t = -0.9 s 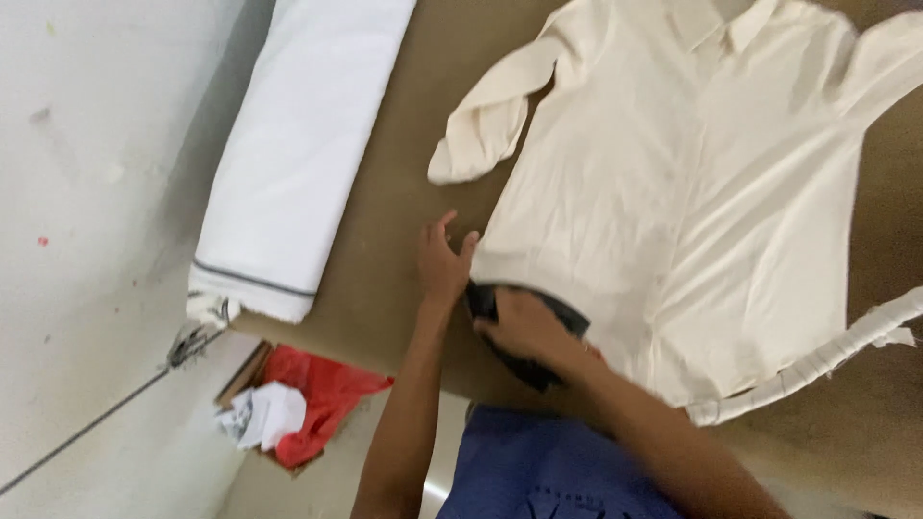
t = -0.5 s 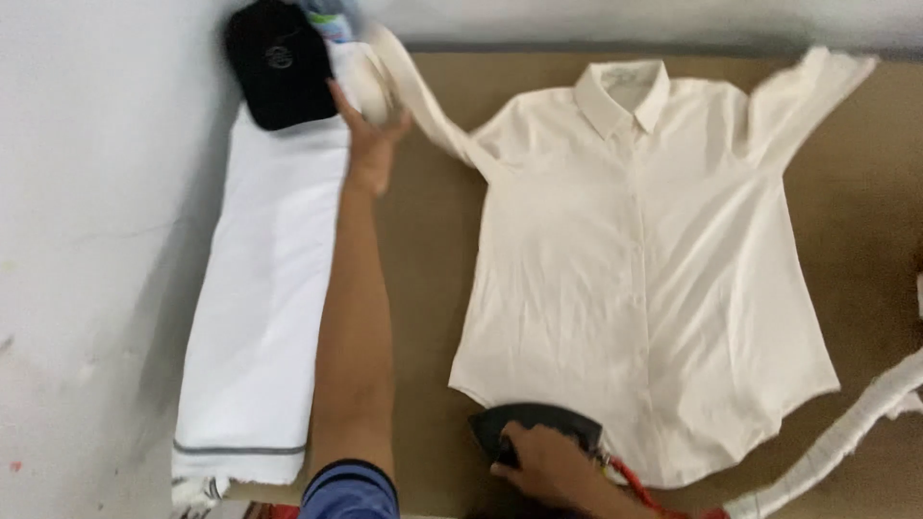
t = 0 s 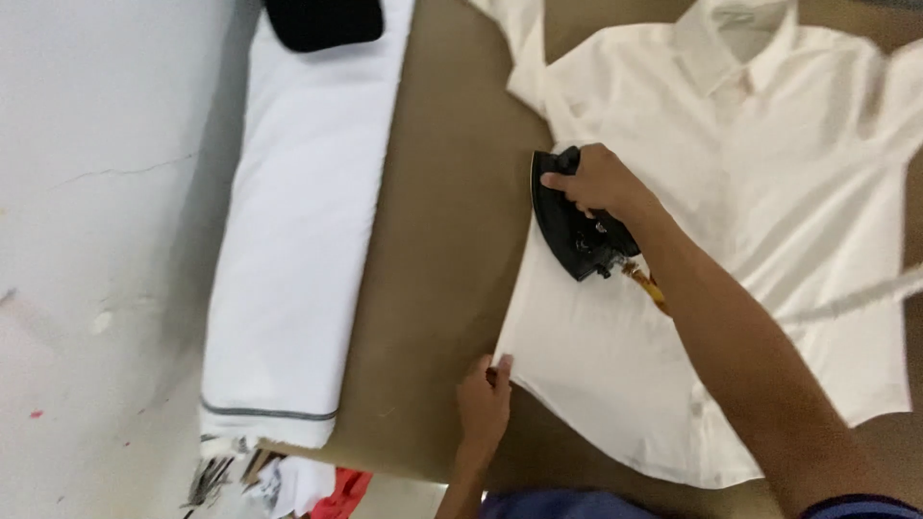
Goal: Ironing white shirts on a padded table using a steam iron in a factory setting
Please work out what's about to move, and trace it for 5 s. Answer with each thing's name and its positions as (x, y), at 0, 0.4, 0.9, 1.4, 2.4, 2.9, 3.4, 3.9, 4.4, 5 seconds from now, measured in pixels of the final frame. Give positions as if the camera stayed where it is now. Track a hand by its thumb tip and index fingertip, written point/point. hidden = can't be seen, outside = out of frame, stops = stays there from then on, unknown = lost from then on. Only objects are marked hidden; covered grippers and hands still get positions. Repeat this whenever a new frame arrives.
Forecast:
black steam iron: (580, 216) (540, 389) (668, 284) (792, 292) outside stops
cream long-sleeved collared shirt: (714, 245) (705, 253) (680, 258) (680, 258) (684, 278) (629, 483) outside outside outside outside
left hand: (504, 355)/(503, 368) (484, 370)/(480, 362) (714, 508)/(715, 450) outside/(823, 478) (510, 356)/(468, 345) (532, 420)/(517, 392) (692, 491)/(691, 479) outside outside outside
right hand: (539, 187)/(568, 199) (513, 386)/(529, 366) (690, 255)/(714, 272) (848, 275)/(875, 290) (861, 395)/(860, 388) (753, 429)/(752, 414) outside outside outside outside

